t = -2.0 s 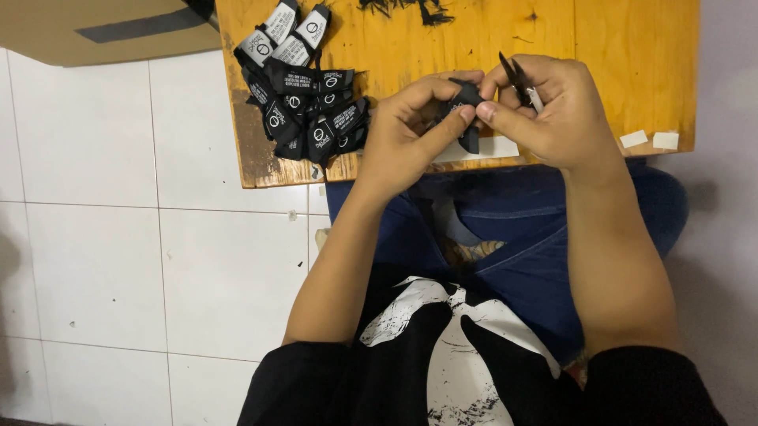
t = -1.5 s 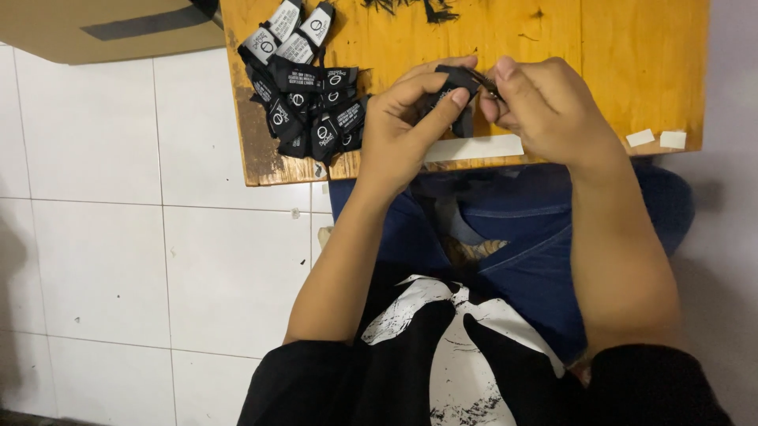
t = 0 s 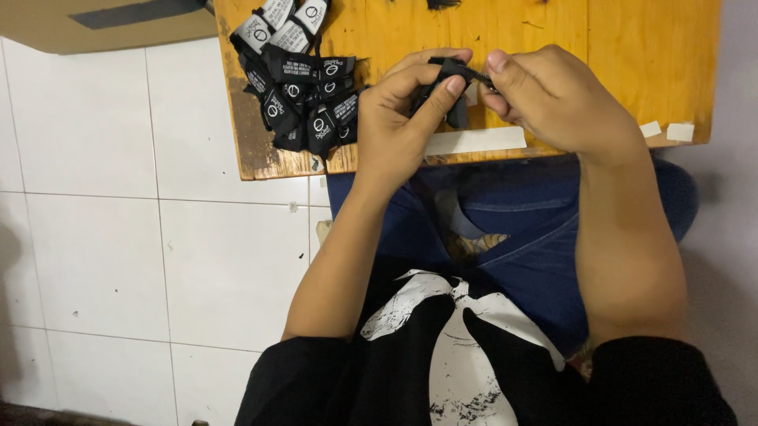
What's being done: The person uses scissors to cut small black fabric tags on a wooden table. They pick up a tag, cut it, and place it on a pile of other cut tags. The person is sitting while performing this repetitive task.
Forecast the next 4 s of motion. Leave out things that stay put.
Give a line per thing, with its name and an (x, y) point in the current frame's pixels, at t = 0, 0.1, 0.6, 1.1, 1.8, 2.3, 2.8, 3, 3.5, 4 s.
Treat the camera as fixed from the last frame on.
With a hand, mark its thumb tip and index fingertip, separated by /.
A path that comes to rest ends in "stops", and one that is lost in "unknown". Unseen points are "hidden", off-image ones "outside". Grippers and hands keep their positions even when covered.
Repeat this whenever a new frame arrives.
right hand: (487, 57)/(503, 118) (488, 57)/(504, 118) (487, 57)/(508, 117) (489, 57)/(509, 117) (486, 56)/(522, 112) (486, 55)/(520, 114) (486, 56)/(521, 113) (484, 58)/(523, 109) (487, 55)/(522, 111) (485, 59)/(519, 115)

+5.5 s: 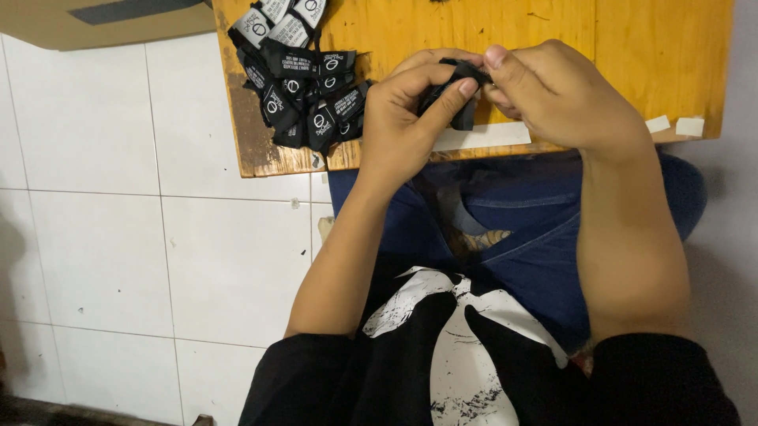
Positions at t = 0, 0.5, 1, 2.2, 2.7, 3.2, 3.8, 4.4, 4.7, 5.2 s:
black thread snips: (488, 78) (488, 77) (487, 77) (533, 55) (537, 52) (514, 55) (489, 75) stops
left hand: (474, 86)/(478, 81) (472, 85)/(475, 85) (473, 86)/(477, 81) (460, 80)/(469, 35) (474, 90)/(475, 47) (460, 79)/(470, 76) (459, 76)/(463, 73) stops
right hand: (488, 53)/(522, 109) (489, 51)/(523, 105) (489, 53)/(521, 108) (487, 69)/(494, 78) (482, 77)/(501, 74) (532, 41)/(495, 88) (491, 49)/(506, 112) stops

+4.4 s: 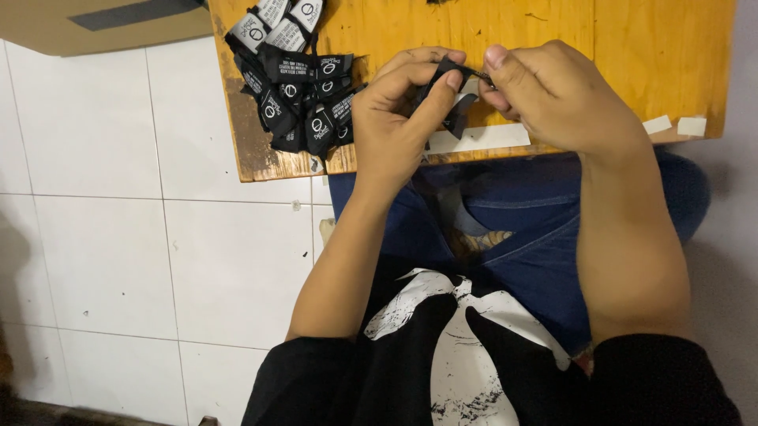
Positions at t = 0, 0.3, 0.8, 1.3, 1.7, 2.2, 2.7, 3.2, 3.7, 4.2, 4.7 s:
left hand: (457, 79)/(460, 79) (457, 78)/(460, 77) (455, 76)/(460, 76) (455, 76)/(460, 76) (457, 79)/(460, 79) (459, 80)/(463, 80) (462, 82)/(466, 82) (465, 86)/(468, 86) (469, 87)/(472, 86) stops

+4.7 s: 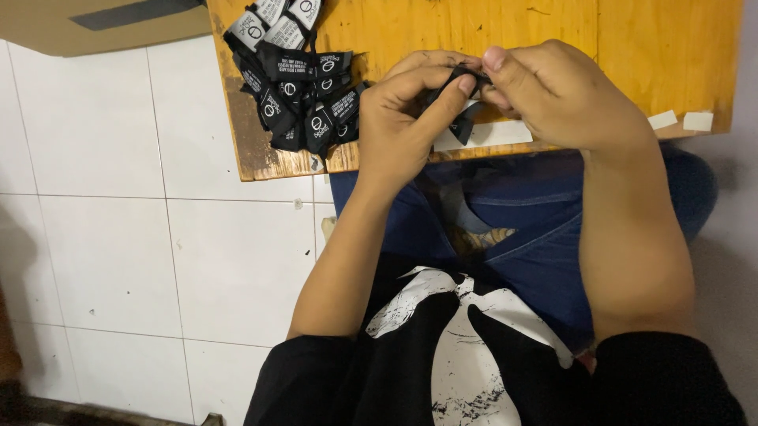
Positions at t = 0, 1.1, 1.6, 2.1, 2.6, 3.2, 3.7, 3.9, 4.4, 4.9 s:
black fabric tag bundle: (461, 97) (462, 98) (459, 95) (461, 97) (454, 27) outside outside outside outside outside
black thread snips: (486, 78) (534, 69) (529, 56) (531, 56) outside outside outside outside outside outside
left hand: (471, 85)/(477, 81) (446, 74)/(478, 63) (464, 88)/(472, 52) (480, 94)/(479, 63) (466, 15)/(470, 14) outside outside outside outside outside
right hand: (486, 55)/(512, 114) (479, 94)/(488, 90) (478, 81)/(500, 85) (479, 77)/(492, 71) outside/(515, 17) outside outside outside outside outside

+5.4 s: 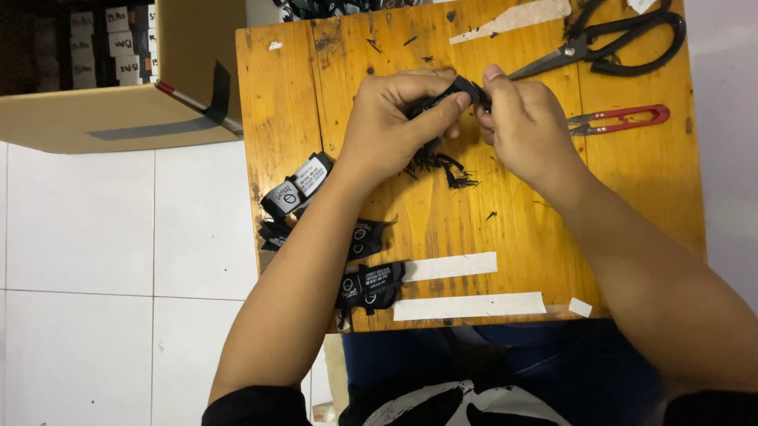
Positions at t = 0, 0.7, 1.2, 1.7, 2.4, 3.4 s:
black thread snips: (484, 101) (490, 91) (486, 99) (481, 100) (518, 82) (537, 84)
left hand: (467, 98)/(475, 112) (467, 93)/(469, 116) (463, 91)/(457, 123) (465, 97)/(459, 124) (458, 82)/(445, 117) (463, 92)/outside
right hand: (489, 73)/(502, 129) (496, 64)/(503, 122) (498, 65)/(487, 134) (492, 69)/(493, 136) (530, 70)/(488, 96) (470, 93)/(493, 86)

